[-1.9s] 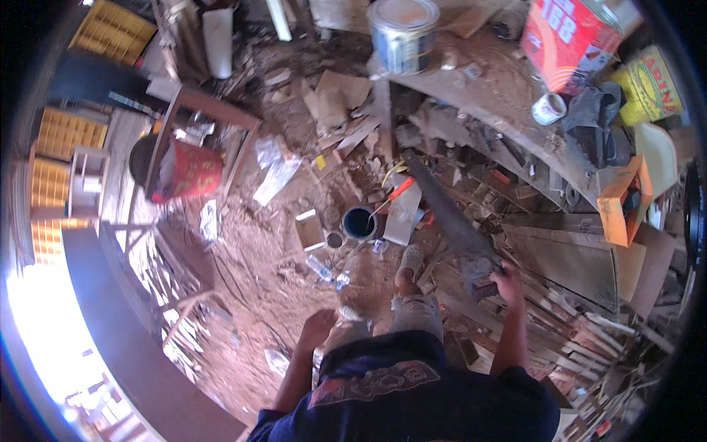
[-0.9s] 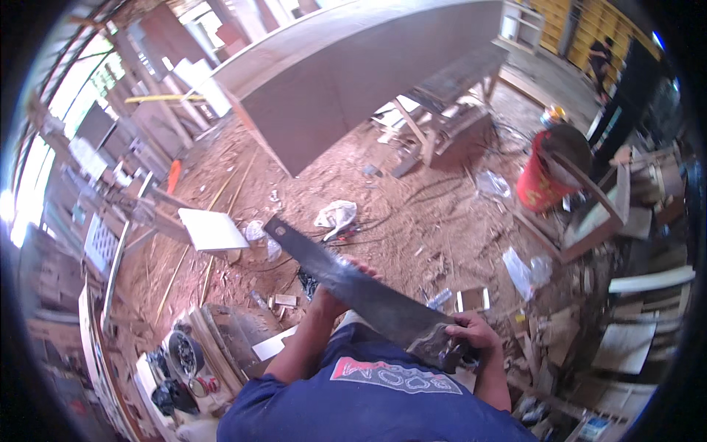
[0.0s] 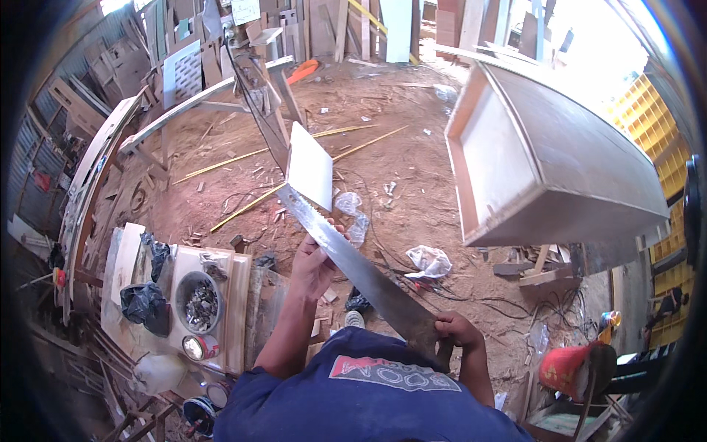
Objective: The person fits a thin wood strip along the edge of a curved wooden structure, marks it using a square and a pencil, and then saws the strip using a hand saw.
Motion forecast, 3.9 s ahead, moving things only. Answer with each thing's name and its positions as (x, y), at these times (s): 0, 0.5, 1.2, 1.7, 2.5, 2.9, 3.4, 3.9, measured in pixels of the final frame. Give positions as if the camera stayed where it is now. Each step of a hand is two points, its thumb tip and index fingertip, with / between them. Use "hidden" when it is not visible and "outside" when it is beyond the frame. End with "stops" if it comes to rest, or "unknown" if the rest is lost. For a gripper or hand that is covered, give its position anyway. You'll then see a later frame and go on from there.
hand saw: (378, 287) (360, 189) (392, 88) (410, 57) (442, 42) (461, 43) (492, 48) (525, 73)
left hand: (326, 249)/(331, 223) (314, 150)/(317, 145) (368, 50)/(366, 48) (405, 32)/(410, 31) (429, 20)/(433, 25) (452, 27)/(456, 31) (491, 37)/(496, 40) (522, 61)/(525, 63)
right hand: (437, 325)/(433, 332) (416, 231)/(417, 243) (419, 132)/(424, 143) (419, 95)/(418, 102) (454, 65)/(452, 71) (471, 61)/(470, 68) (494, 64)/(491, 68) (527, 90)/(524, 94)

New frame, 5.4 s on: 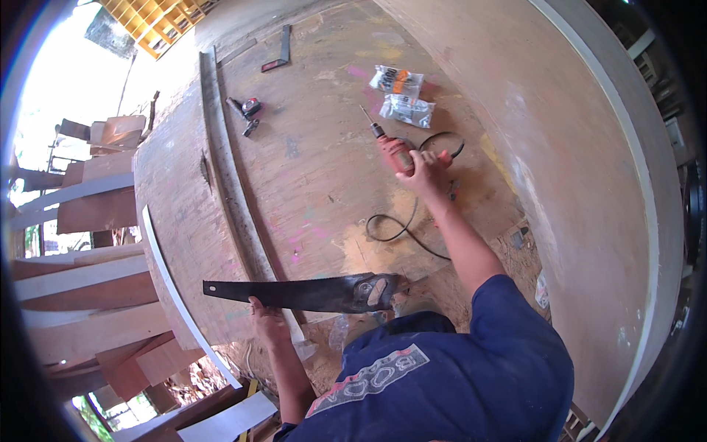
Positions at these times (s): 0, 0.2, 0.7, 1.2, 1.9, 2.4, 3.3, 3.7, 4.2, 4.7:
hand saw: (312, 294) (312, 287) (322, 265) (330, 242) (324, 234) (324, 234) (332, 248) (404, 343) (516, 435) outside
red corded drill: (398, 155) (386, 167) (395, 172) (392, 164) (392, 157) stops
small claw hammer: (243, 116) (243, 116) (243, 116) (243, 116) (243, 116) (254, 142) (295, 175) stops
red and black tape measure: (252, 107) (252, 107) (252, 107) (252, 107) (252, 107) (273, 140) (317, 154) stops
left hand: (249, 298)/(257, 290) (247, 285)/(255, 278) (275, 249)/(271, 244) (316, 229)/(296, 219) (322, 231)/(301, 218) (325, 230)/(305, 216) (308, 223)/(294, 212) (359, 253)/(358, 240) (492, 322)/(495, 316) (578, 418)/(583, 414)
right hand: (403, 173)/(413, 153) (390, 197)/(398, 172) (458, 211)/(466, 200) (385, 186)/(395, 158) (265, 131)/(265, 112) (280, 147)/(268, 138) (357, 308)/(358, 291) (410, 389)/(411, 374) outside outside

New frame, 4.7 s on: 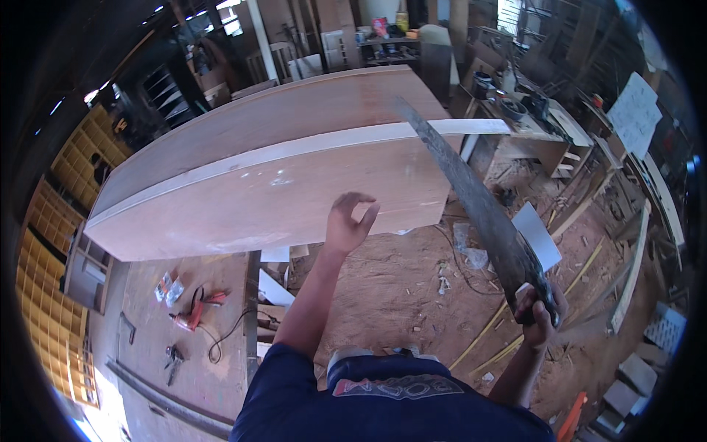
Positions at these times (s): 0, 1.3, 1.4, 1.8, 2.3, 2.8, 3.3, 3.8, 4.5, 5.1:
hand saw: (488, 215) (509, 189) (507, 189) (511, 142) (376, 69) (322, 113) stops
long thin wood strip with one white face: (282, 150) (314, 153) (314, 154) (309, 155) (292, 161) (287, 149) (304, 138) (300, 145) (275, 139) (256, 145)
left hand: (373, 207)/(369, 201) (451, 146)/(439, 122) (450, 146)/(438, 122) (455, 146)/(439, 125) (460, 148)/(441, 128) (471, 131)/(462, 111) (467, 132)/(460, 118) (310, 266)/(305, 263) (232, 304)/(234, 310) (315, 283)/(312, 283)
right hand: (541, 307)/(534, 286) (536, 250)/(532, 241) (532, 247)/(529, 239) (540, 206)/(542, 198) (424, 107)/(426, 94) (379, 121)/(359, 114) (389, 111)/(367, 106) (398, 136)/(393, 127) (434, 112)/(442, 108) (289, 263)/(289, 265)

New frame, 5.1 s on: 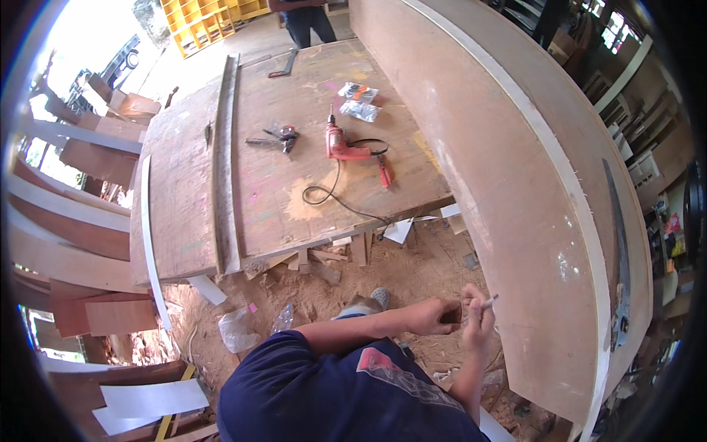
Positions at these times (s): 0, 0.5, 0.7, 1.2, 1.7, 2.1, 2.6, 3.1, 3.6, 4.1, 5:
long thin wood strip with one white face: (574, 188) (574, 188) (574, 188) (574, 188) (574, 188) (574, 188) (574, 188) (574, 188) (574, 188) (574, 188) (569, 313)
try square with red handle: (285, 67) (285, 67) (285, 67) (285, 67) (286, 68) (282, 87) (309, 165) (510, 295) (642, 273) (618, 242) (617, 252)
pencil: (488, 302) (461, 268) (398, 207) hidden hidden hidden (362, 210) (471, 385) (513, 422) (551, 438) (561, 413)
left hand: (455, 329)/(453, 321) (376, 242)/(376, 239) (338, 185)/(338, 184) (291, 97)/(284, 94) (285, 94)/(281, 76) (294, 106)/(285, 102) (323, 217)/(310, 203) (458, 340)/(466, 310) (611, 298)/(617, 272) (608, 248)/(601, 228) (571, 416)/(594, 398)
right hand: (475, 301)/(470, 291) (456, 267)/(453, 274) (384, 214)/(393, 214) (329, 143)/(339, 126) (328, 143)/(337, 126) (325, 139)/(336, 125) (361, 213)/(357, 215) (463, 382)/(457, 386) (517, 419)/(510, 412) (555, 431)/(554, 423) (565, 405)/(572, 398)

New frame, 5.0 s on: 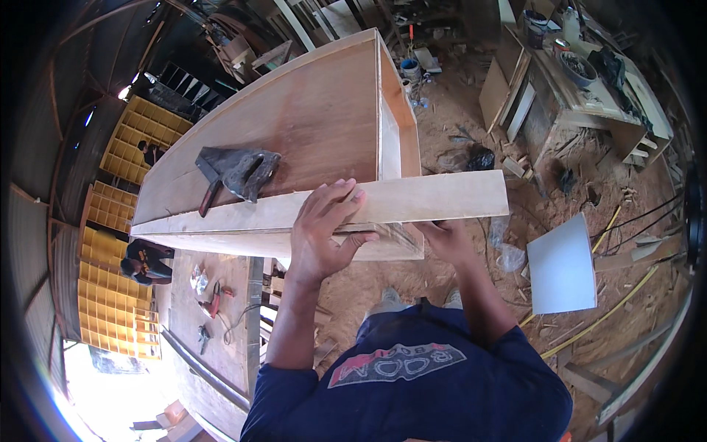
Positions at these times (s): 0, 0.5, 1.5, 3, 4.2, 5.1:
long thin wood strip with one white face: (293, 211) (293, 217) (278, 190) (282, 189) (285, 188) (290, 189)
pencil: (433, 224) (433, 217) (432, 203) (435, 202) (440, 200) (436, 205)
left hand: (378, 242)/(358, 196) (378, 242)/(359, 199) (385, 228)/(373, 192) stops
right hand: (413, 221)/(408, 206) (415, 224)/(414, 218) (441, 198)/(443, 182) (445, 190)/(446, 184) (445, 189)/(450, 175) (442, 215)/(441, 203)

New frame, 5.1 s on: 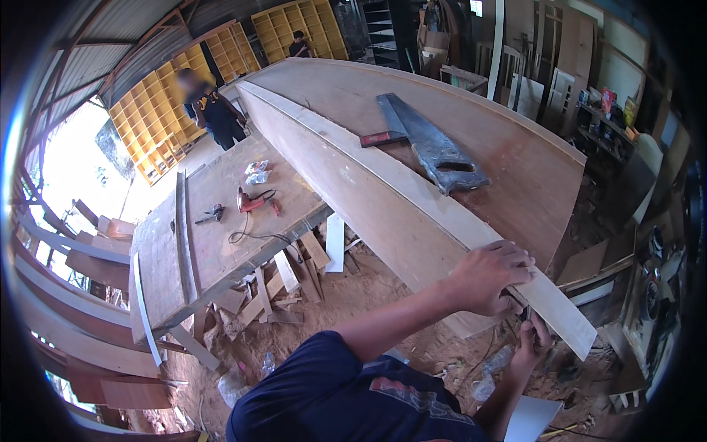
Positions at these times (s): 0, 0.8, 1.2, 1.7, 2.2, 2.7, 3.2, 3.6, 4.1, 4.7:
long thin wood strip with one white face: (418, 192) (416, 192) (448, 218) (472, 228) (469, 195) (440, 194) (421, 185) (424, 189) (409, 186) (334, 136)
pencil: (527, 315) (524, 312) (551, 330) (585, 354) (612, 322) (618, 338) (622, 352) (623, 349) (548, 192) (383, 112)
left hand: (512, 309)/(531, 276) (511, 310)/(527, 276) (507, 308)/(522, 272) (513, 302)/(529, 270) (547, 246)/(537, 232) (551, 263)/(535, 246) (523, 280)/(524, 242) (528, 283)/(525, 249) (526, 275)/(522, 252) (409, 185)/(408, 171)
right hand: (525, 325)/(531, 316) (526, 323)/(531, 311) (537, 331)/(536, 325) (570, 341)/(586, 334) (605, 304)/(596, 318) (603, 328)/(610, 318) (608, 342)/(609, 337) (611, 345)/(612, 342) (558, 203)/(541, 188) (390, 127)/(386, 127)

